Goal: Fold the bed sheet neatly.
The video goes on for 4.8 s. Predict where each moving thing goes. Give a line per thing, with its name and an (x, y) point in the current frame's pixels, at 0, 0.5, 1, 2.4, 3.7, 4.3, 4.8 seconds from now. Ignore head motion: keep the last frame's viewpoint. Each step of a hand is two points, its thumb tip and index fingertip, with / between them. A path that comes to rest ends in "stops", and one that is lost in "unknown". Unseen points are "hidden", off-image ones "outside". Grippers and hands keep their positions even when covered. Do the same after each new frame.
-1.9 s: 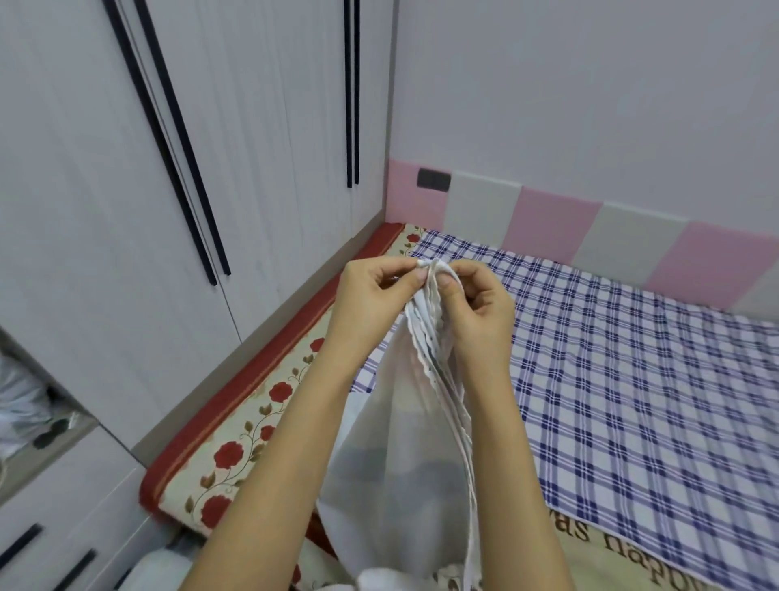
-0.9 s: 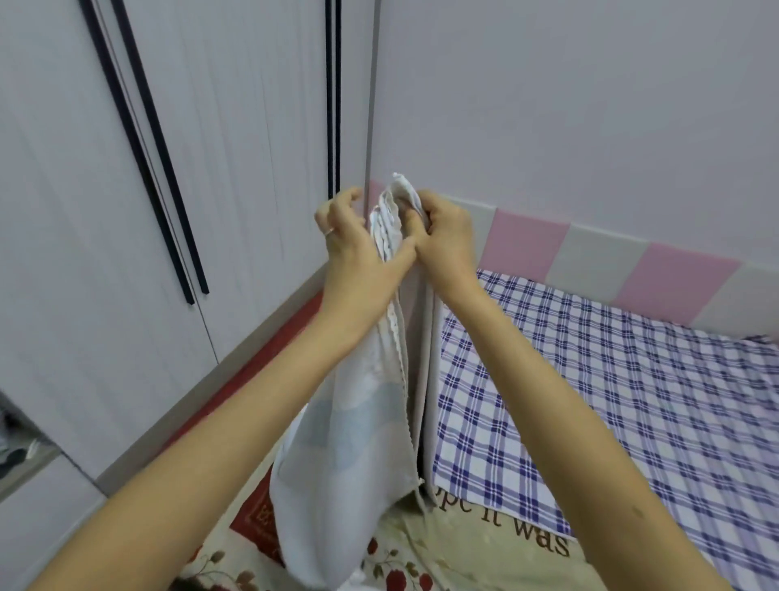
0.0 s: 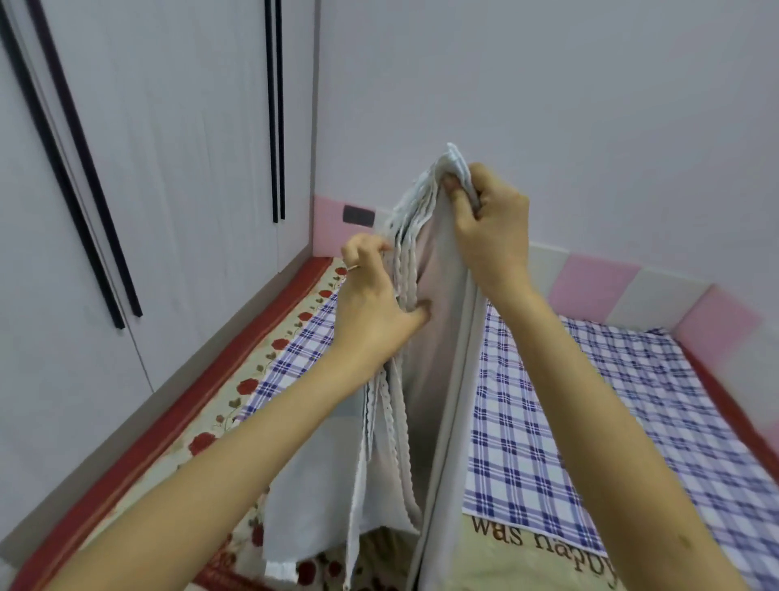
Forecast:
pale blue striped bed sheet: (396, 396) (406, 387) (415, 363) (456, 404) (459, 526) (454, 521) (450, 478)
left hand: (430, 306)/(393, 250) (366, 278)/(387, 221) (336, 310)/(352, 283) (368, 279)/(372, 276) (325, 492)/(364, 492) (341, 473)/(347, 475) (353, 398)/(359, 390)
right hand: (454, 181)/(459, 204) (495, 192)/(514, 221) (538, 186)/(530, 214) (724, 339)/(699, 337) (665, 504)/(646, 498) (646, 484)/(634, 472) (675, 468)/(664, 461)

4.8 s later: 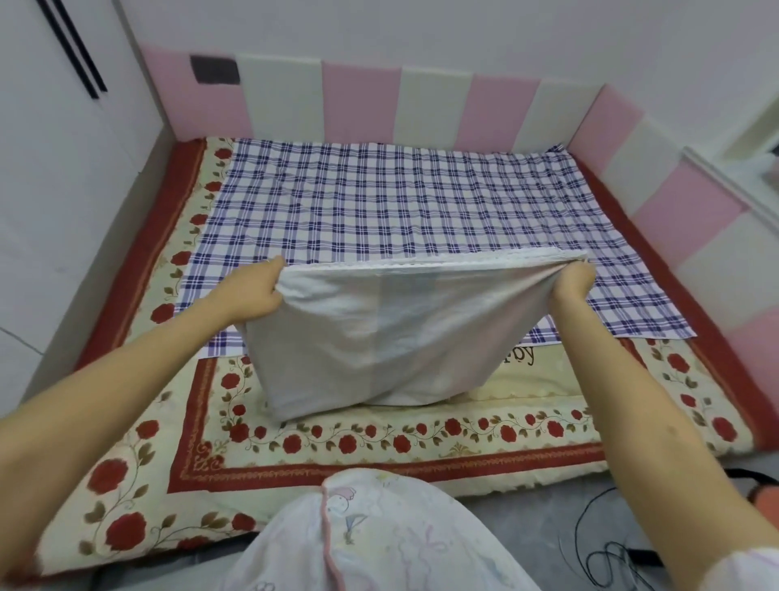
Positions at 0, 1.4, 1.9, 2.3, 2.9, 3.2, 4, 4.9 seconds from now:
pale blue striped bed sheet: (396, 331) (411, 104) (415, 159) (369, 306) (363, 351) (368, 373) (360, 365) (360, 365)
left hand: (275, 290)/(278, 280) outside (262, 129)/(267, 124) (249, 389)/(259, 392) (252, 445)/(245, 437) (275, 429)/(258, 433) (293, 501)/(306, 470) (344, 455)/(341, 435)
right hand: (581, 263)/(571, 260) outside (547, 149)/(554, 143) (492, 390)/(483, 389) (428, 455)/(429, 445) (323, 460)/(320, 423) (376, 449)/(379, 424) (416, 429)/(426, 408)

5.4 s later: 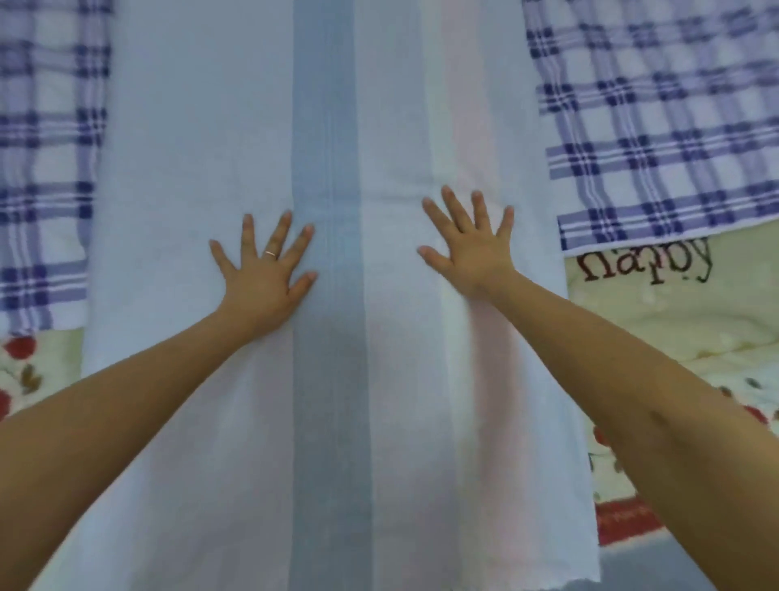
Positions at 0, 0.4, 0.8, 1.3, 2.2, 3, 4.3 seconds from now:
pale blue striped bed sheet: (335, 280) (335, 280) (335, 280) (335, 280) (335, 280) (335, 280) (342, 371)
left hand: (312, 275)/(302, 229) (313, 110)/(294, 69) (311, 44)/(290, 2) (307, 34)/outside (253, 24)/outside (315, 268)/(308, 226) (120, 583)/(97, 573)
right hand: (423, 251)/(431, 203) (410, 101)/(427, 59) (446, 12)/outside (368, 3)/outside (315, 31)/(336, 1) (401, 249)/(403, 213) (543, 547)/(582, 556)

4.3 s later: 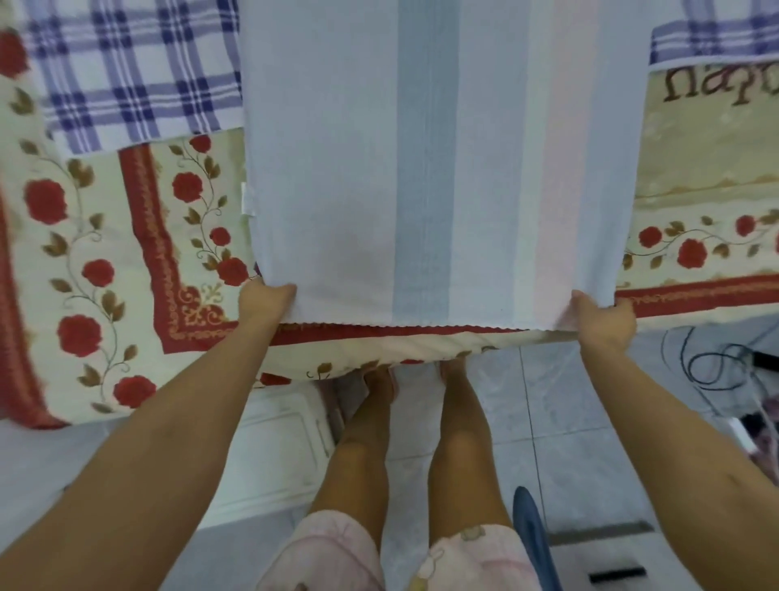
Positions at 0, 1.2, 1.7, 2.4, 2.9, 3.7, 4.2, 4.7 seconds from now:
pale blue striped bed sheet: (438, 152) outside (439, 243) (441, 196) (432, 192) (429, 177) (434, 168) (434, 149)
right hand: (578, 295)/(607, 307) outside outside outside (608, 27)/(631, 11) outside outside outside

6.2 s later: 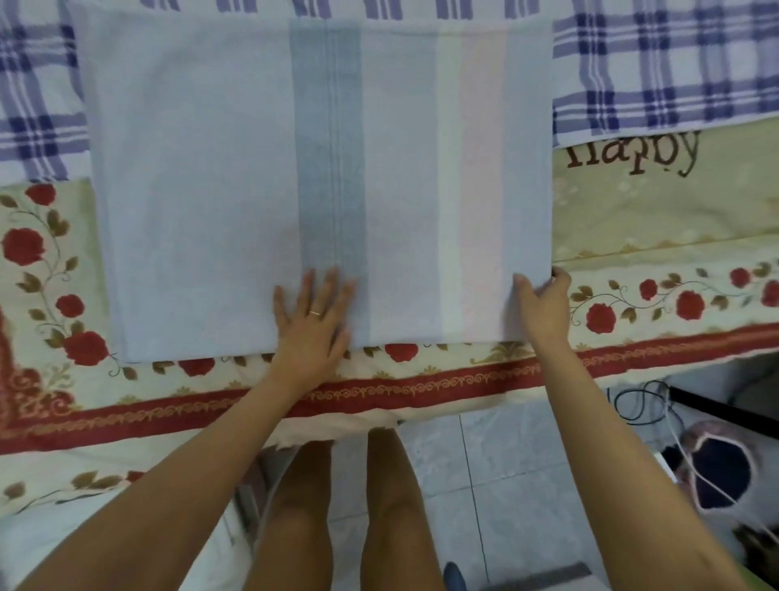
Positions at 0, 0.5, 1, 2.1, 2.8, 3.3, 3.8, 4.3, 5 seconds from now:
pale blue striped bed sheet: (326, 185) (325, 179) (329, 183) (215, 173) (223, 201) (227, 204) (220, 216) (231, 195) (231, 195)
left hand: (346, 324)/(344, 278) (406, 340)/(413, 299) (422, 370)/(431, 317) (148, 309)/(133, 297) (141, 309)/(130, 324) (153, 325)/(140, 326) (130, 329)/(130, 330) (181, 304)/(141, 280) (176, 311)/(133, 274)
right hand: (523, 275)/(553, 267) (526, 275)/(534, 282) (520, 285)/(550, 278) (262, 279)/(261, 253) (132, 68)/(103, 64) (92, 50)/(99, 45) (80, 42)/(77, 35) (86, 114)/(75, 39) (285, 211)/(275, 167)

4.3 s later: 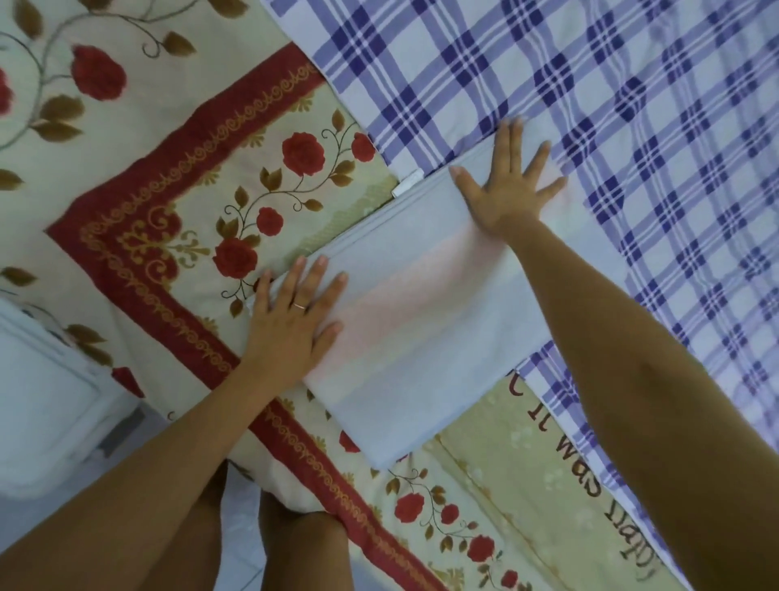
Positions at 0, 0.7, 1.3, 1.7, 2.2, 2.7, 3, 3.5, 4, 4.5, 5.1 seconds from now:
pale blue striped bed sheet: (432, 292) (432, 292) (432, 292) (432, 292) (432, 292) (477, 298) (517, 259) (442, 339) (456, 342) (462, 341) (460, 315)
left hand: (335, 319)/(335, 271) (335, 331)/(347, 277) (339, 359)/(364, 307) (350, 287)/(400, 272) (341, 217)/(411, 237) (392, 241)/(409, 248) (468, 207)/(454, 198) (385, 336)/(371, 284) (437, 273)/(435, 249) (450, 292)/(446, 244) (457, 232)/(454, 212)
right hand: (457, 162)/(508, 122) (486, 383)/(512, 351) (532, 291)/(571, 264) (533, 315)/(562, 282) (457, 398)/(458, 351) (512, 377)/(488, 357) (538, 343)/(523, 334) (502, 416)/(525, 401) (561, 389)/(559, 391) (562, 385)/(576, 395) (581, 337)/(578, 336)

